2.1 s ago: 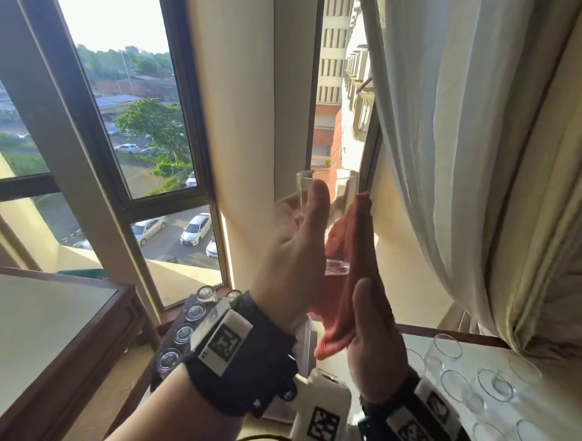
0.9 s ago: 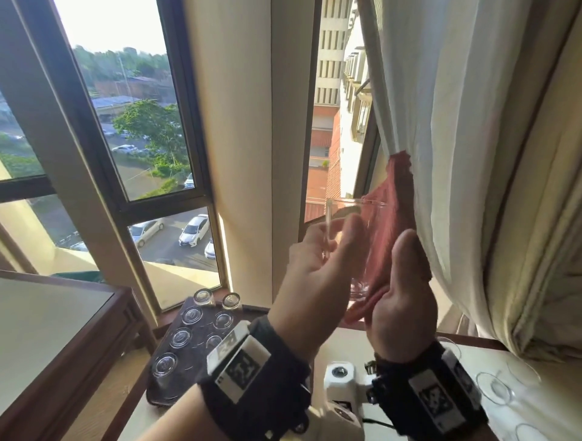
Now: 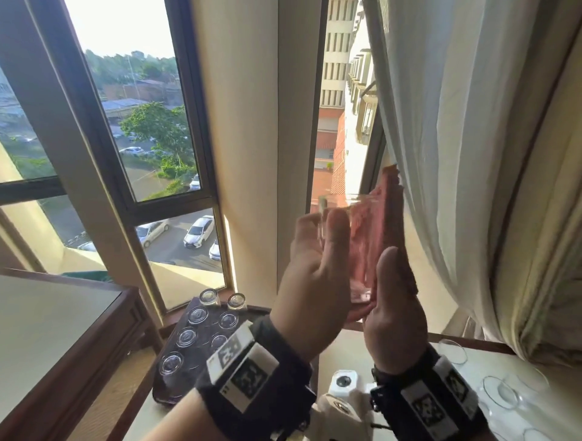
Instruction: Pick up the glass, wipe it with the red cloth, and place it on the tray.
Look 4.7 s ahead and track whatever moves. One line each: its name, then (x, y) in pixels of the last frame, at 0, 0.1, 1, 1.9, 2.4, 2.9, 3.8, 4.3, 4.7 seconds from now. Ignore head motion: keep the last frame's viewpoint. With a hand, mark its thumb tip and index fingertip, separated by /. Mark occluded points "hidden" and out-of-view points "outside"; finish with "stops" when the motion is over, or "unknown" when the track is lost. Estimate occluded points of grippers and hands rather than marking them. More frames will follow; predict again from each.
clear drinking glass: (331, 231) (327, 229) (338, 248) (345, 228) (366, 254) (356, 258) (346, 231) (324, 213) (348, 225)
red cloth: (357, 260) (353, 264) (361, 242) (357, 291) (388, 243) (384, 249) (378, 258) (360, 240) (341, 247)

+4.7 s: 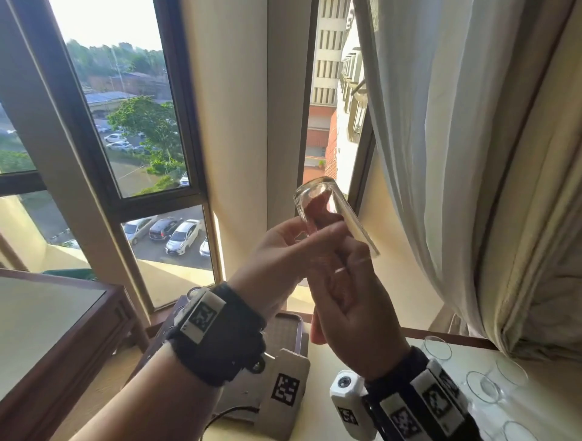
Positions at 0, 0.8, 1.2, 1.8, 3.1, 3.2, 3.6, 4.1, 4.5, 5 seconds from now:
clear drinking glass: (335, 223) (340, 235) (343, 234) (347, 223) (343, 241) (338, 241) (350, 221) (364, 241) (361, 244) (337, 249)
red cloth: (327, 246) (332, 233) (335, 230) (351, 243) (354, 291) (365, 294) (354, 241) (352, 268) (352, 267) (352, 289)
left hand: (342, 234)/(345, 238) (355, 244)/(348, 252) (358, 236)/(346, 248) (321, 211)/(342, 236) (339, 229)/(358, 242) (335, 228)/(354, 233) (329, 221)/(353, 237) (365, 230)/(359, 244) (358, 235)/(358, 239) (339, 234)/(344, 236)
right hand: (309, 272)/(320, 242) (315, 283)/(308, 289) (318, 278)/(313, 298) (354, 251)/(355, 263) (316, 295)/(314, 294) (384, 245)/(308, 252) (348, 256)/(348, 241) (332, 288)/(332, 295) (317, 296)/(323, 294) (363, 248)/(310, 251)

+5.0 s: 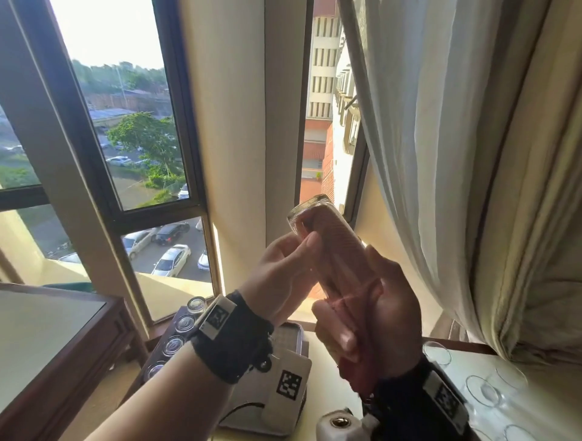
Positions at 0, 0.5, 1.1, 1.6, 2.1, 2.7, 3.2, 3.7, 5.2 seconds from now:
clear drinking glass: (332, 248) (312, 241) (285, 254) (279, 260) (206, 297) (194, 382) (200, 385) stops
red cloth: (347, 286) (314, 255) (281, 280) (274, 291) (268, 349) (288, 422) (335, 438) outside (371, 248)
clear drinking glass: hidden hidden hidden (397, 376) (397, 376) (397, 376) (397, 376) (397, 376) (344, 271)
left hand: (334, 235)/(340, 240) (322, 218)/(325, 242) (292, 241)/(294, 255) (286, 248)/(291, 261) (209, 296)/(206, 283) (209, 392)/(188, 374) (217, 394)/(191, 375) (380, 390)/(360, 348) (336, 243)/(355, 262)
right hand: (357, 247)/(307, 252) (299, 286)/(298, 258) (263, 304)/(261, 267) (248, 314)/(249, 281) (266, 357)/(258, 336) (293, 408)/(275, 392) (335, 418)/(331, 409) (446, 415)/(451, 440) (368, 288)/(359, 240)

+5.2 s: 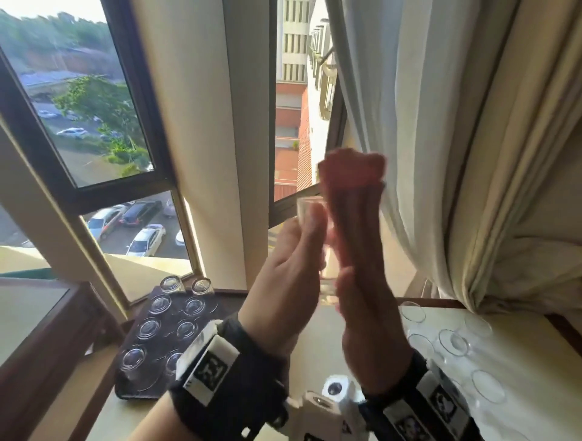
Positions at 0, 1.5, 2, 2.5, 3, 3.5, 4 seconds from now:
red cloth: (352, 214) (361, 256) (358, 266) (358, 249) (379, 221) (386, 194) (394, 198)
clear drinking glass: (323, 241) (331, 206) (333, 201) (340, 205) (344, 218) (350, 231) (355, 228)
left hand: (312, 210)/(334, 231) (320, 164)/(340, 181) (384, 153)/(320, 179) (340, 175)/(345, 183) (345, 183)/(342, 186) (383, 207)/(338, 208) (347, 188)/(355, 201)
right hand: (350, 259)/(338, 206) (374, 294)/(332, 235) (384, 292)/(338, 236) (371, 263)/(332, 218) (394, 236)/(359, 184) (425, 254)/(342, 225) (426, 211)/(362, 176)

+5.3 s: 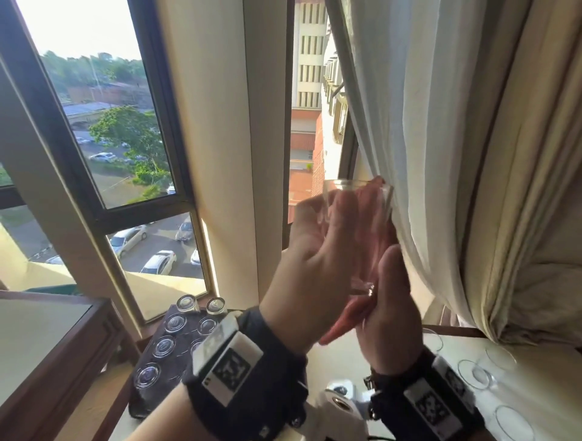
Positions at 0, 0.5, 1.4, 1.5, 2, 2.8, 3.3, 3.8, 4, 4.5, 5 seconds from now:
red cloth: (368, 255) (379, 233) (377, 243) (389, 230) (372, 237) (391, 220) (399, 220) (401, 211) (347, 252) (336, 256) (342, 272)
clear drinking glass: (356, 236) (360, 247) (361, 248) (354, 248) (338, 230) (363, 239) (365, 239) (359, 254) (317, 227) (307, 227) (318, 219)
left hand: (346, 203)/(352, 212) (352, 216)/(358, 213) (351, 217)/(358, 215) (345, 215)/(349, 215) (318, 185)/(341, 200) (352, 211)/(361, 222) (348, 204)/(366, 219) (375, 237)/(361, 235) (316, 192)/(333, 210) (291, 190)/(316, 201) (340, 188)/(319, 215)
right hand: (388, 247)/(362, 202) (405, 247)/(368, 204) (402, 252)/(369, 213) (407, 251)/(351, 236) (384, 275)/(334, 257) (409, 236)/(357, 211) (412, 244)/(354, 226) (415, 225)/(373, 203) (359, 286)/(310, 261) (356, 273)/(324, 232) (367, 290)/(329, 236)

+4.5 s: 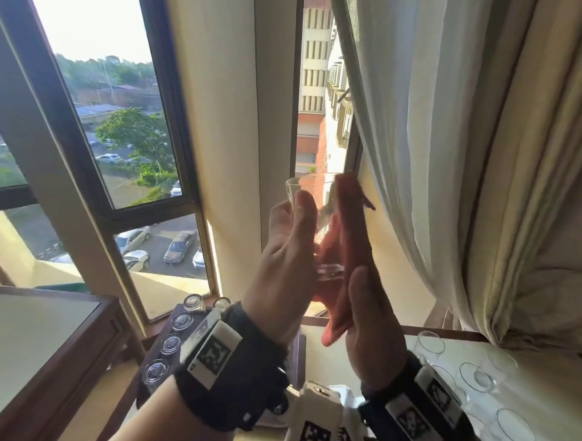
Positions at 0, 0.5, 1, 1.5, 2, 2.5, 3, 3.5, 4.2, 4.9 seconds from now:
red cloth: (346, 255) (351, 269) (366, 246) (371, 240) (367, 219) (370, 239) (370, 232) (330, 288) (376, 241) (377, 271)
clear drinking glass: (317, 227) (328, 220) (347, 230) (353, 234) (358, 239) (354, 238) (357, 242) (336, 216) (357, 251) (346, 253)
left hand: (303, 193)/(325, 203) (350, 192)/(327, 217) (335, 208)/(346, 201) (337, 208)/(356, 210) (403, 231)/(342, 225) (346, 213)/(350, 220) (338, 212)/(350, 221) (367, 211)/(336, 182) (351, 283)/(321, 231) (352, 286)/(316, 237)
right hand: (364, 270)/(334, 232) (374, 285)/(338, 236) (382, 264)/(352, 215) (397, 250)/(360, 204) (388, 250)/(340, 228) (398, 245)/(359, 207) (398, 240)/(358, 202) (358, 265)/(330, 246) (433, 207)/(367, 208) (423, 254)/(362, 236)

